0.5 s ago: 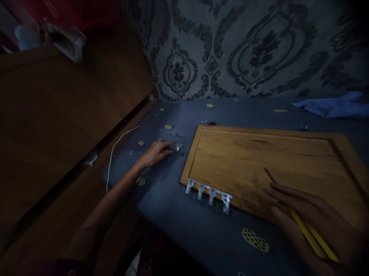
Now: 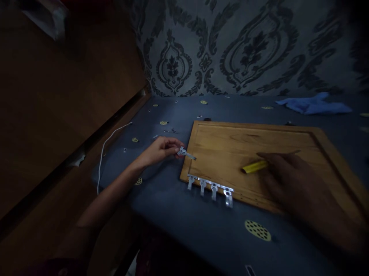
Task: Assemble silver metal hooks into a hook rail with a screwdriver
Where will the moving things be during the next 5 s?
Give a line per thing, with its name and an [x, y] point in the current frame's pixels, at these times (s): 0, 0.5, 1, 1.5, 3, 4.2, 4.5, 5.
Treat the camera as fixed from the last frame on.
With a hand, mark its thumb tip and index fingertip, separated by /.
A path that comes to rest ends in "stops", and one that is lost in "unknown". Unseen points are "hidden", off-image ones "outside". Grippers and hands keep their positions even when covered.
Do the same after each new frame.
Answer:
yellow-handled screwdriver: [266, 163] [258, 156] stops
silver metal hook: [186, 154] [215, 172] [232, 174] [231, 175] [241, 189] [245, 203] stops
left hand: [182, 150]/[184, 149] [212, 167]/[216, 162] [225, 164]/[223, 163] [244, 201]/[230, 165] [247, 211]/[243, 179] [240, 215]/[242, 196] [239, 214]/[240, 196] [244, 221]/[237, 194]
right hand: [265, 166]/[258, 157] [221, 186]/[220, 190] [231, 185]/[232, 189] [230, 185]/[229, 190] [241, 178]/[244, 191] [263, 207]/[253, 200] [253, 210]/[245, 200] [250, 210]/[244, 200]

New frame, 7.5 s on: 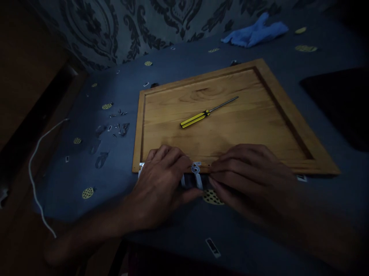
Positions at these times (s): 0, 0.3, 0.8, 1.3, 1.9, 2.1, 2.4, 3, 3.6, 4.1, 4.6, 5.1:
left hand: [201, 189]/[193, 170] [199, 189]/[193, 170] [201, 190]/[194, 170] [203, 190]/[195, 170] [205, 196]/[193, 168] [201, 191]/[185, 164] [199, 194]/[189, 169] [202, 191]/[194, 167] [201, 189]/[195, 168] [199, 195]/[187, 168] [203, 195]/[191, 169] [201, 190]/[193, 168]
right hand: [212, 173]/[209, 183] [214, 169]/[216, 181] [208, 178]/[199, 173] [207, 181]/[195, 174] [206, 182]/[195, 180] [205, 181]/[197, 178] [205, 182]/[198, 179] [205, 183]/[196, 178] [206, 182]/[197, 180] [207, 180]/[198, 181] [206, 184]/[198, 182] [208, 183]/[198, 181]

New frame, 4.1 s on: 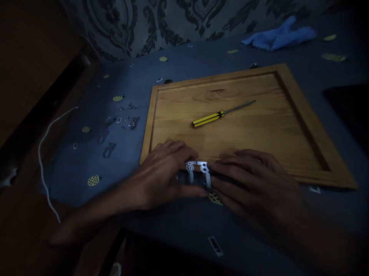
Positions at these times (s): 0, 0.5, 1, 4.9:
left hand: [207, 195]/[197, 167] [211, 195]/[200, 169] [209, 190]/[202, 168] [134, 133]/[135, 133]

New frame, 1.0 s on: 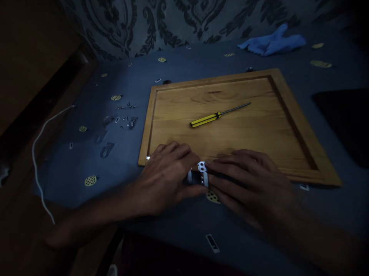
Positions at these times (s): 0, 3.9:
left hand: [206, 189]/[199, 167] [132, 132]/[134, 133]

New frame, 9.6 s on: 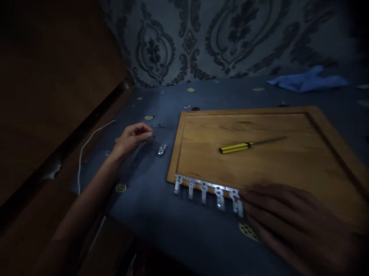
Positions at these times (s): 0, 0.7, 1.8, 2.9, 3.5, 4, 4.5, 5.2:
small screw: [153, 133] [239, 183] [237, 193] hidden hidden hidden hidden hidden
left hand: [156, 135]/[150, 133] [243, 187]/[243, 190] [233, 191]/[240, 197] [241, 225]/[241, 177] [237, 222]/[238, 174] [236, 220]/[235, 176] [242, 224]/[234, 177] [240, 221]/[237, 179]
right hand: [255, 207]/[237, 205] [248, 213]/[235, 207] [247, 214]/[236, 205] [248, 212]/[239, 208] stops

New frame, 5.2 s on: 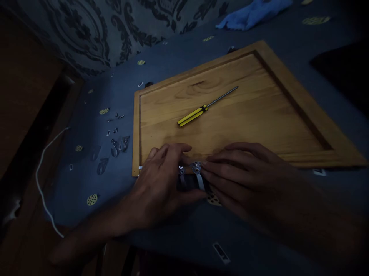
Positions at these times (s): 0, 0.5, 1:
yellow-handled screwdriver: [205, 107] [203, 108] [202, 122]
right hand: [209, 180]/[202, 182] [216, 130]/[198, 116] unknown

